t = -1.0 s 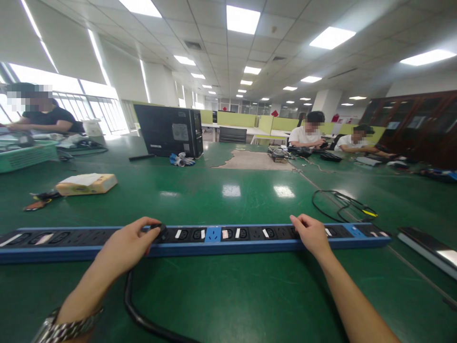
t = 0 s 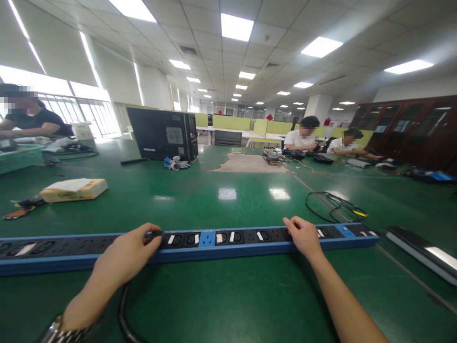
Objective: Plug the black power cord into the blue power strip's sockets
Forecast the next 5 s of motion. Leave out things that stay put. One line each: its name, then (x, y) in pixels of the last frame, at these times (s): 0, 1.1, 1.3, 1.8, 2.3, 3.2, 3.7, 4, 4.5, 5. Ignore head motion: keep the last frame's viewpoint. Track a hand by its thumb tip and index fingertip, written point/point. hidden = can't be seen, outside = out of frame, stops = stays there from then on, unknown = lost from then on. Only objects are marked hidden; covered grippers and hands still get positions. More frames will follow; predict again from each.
black power cord with plug: (124, 305) (185, 297) (194, 292) (194, 286) (206, 292) (213, 279) (272, 282) stops
left hand: (161, 234)/(159, 232) (206, 232)/(202, 232) (208, 228)/(203, 229) (207, 232)/(204, 232) (212, 234)/(208, 233) (218, 221)/(213, 222) (262, 229)/(255, 233) (265, 229)/(254, 236) (262, 229)/(254, 234) (260, 230)/(252, 231)

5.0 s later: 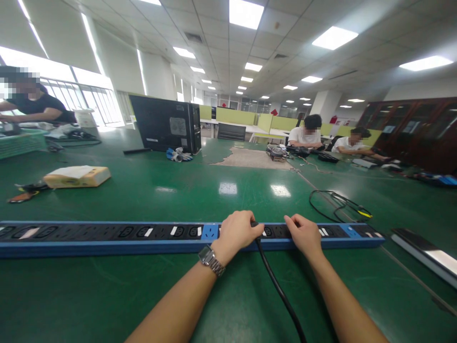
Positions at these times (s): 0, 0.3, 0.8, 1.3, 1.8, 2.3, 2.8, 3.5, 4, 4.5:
black power cord with plug: (275, 280) (276, 281) (275, 280) (320, 271) (324, 279) (350, 278) (344, 277) (351, 279) (407, 279) (411, 282)
left hand: (263, 225)/(254, 226) (266, 226)/(255, 228) (238, 220)/(238, 224) stops
right hand: (286, 217)/(290, 229) (286, 216)/(290, 229) (248, 226)/(255, 227) (285, 212)/(287, 211) (286, 217)/(283, 217) (307, 224)/(304, 223) (302, 226)/(301, 225) (316, 223)/(313, 218) (356, 225)/(351, 222) unknown

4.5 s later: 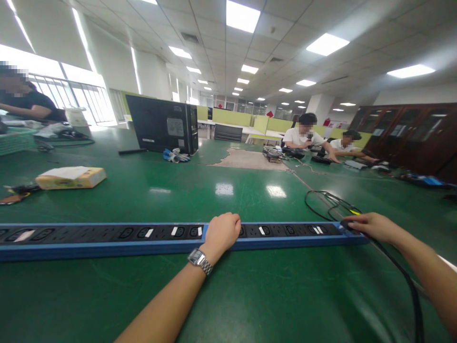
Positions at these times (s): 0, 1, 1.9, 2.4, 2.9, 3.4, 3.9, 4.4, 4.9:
black power cord with plug: (399, 275) (406, 279) (405, 288) (406, 289) (405, 288) (408, 286) (409, 288) (410, 289) (405, 276)

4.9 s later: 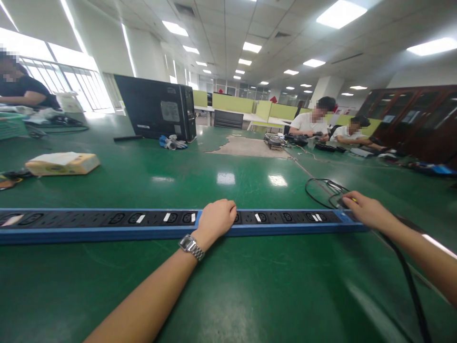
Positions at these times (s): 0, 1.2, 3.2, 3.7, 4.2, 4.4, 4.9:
black power cord with plug: (403, 263) (397, 271) (414, 265) (406, 269) (402, 252) (371, 257) (361, 266)
right hand: (343, 199)/(342, 202) (332, 209)/(334, 210) (350, 203)/(349, 207) (341, 209)/(344, 216) (332, 195)/(335, 200) (303, 204)/(301, 204) (298, 207)/(305, 212)

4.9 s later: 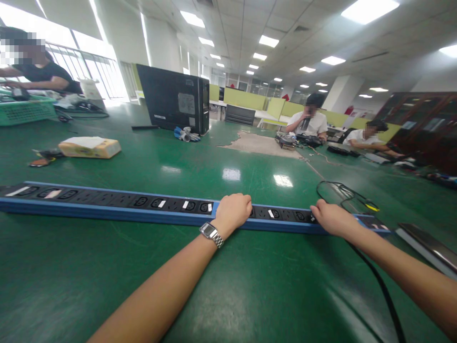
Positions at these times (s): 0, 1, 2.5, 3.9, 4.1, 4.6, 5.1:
black power cord with plug: (373, 270) (385, 251) (305, 263) (295, 268) (291, 264) (291, 263) (285, 258)
right hand: (311, 207)/(317, 212) (307, 180)/(314, 191) (257, 200)/(263, 203) (258, 203)/(262, 207) (251, 198)/(261, 198) (240, 184)/(242, 190) (263, 186)/(263, 196)

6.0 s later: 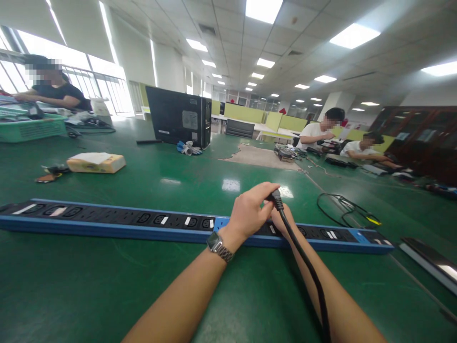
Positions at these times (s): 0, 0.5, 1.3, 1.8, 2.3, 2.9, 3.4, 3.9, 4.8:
black power cord with plug: (307, 261) (288, 265) (289, 278) (269, 277) (219, 269) (222, 280) (231, 281) (231, 281) (147, 292)
left hand: (269, 205)/(280, 190) (254, 224)/(258, 215) (265, 235)/(255, 225) (250, 226)/(249, 207) (201, 198)/(193, 182) (221, 226)/(224, 219) (230, 225)/(229, 220) (232, 227)/(229, 218) (168, 212)/(170, 209)
right hand: (266, 203)/(264, 212) (265, 200)/(262, 215) stops

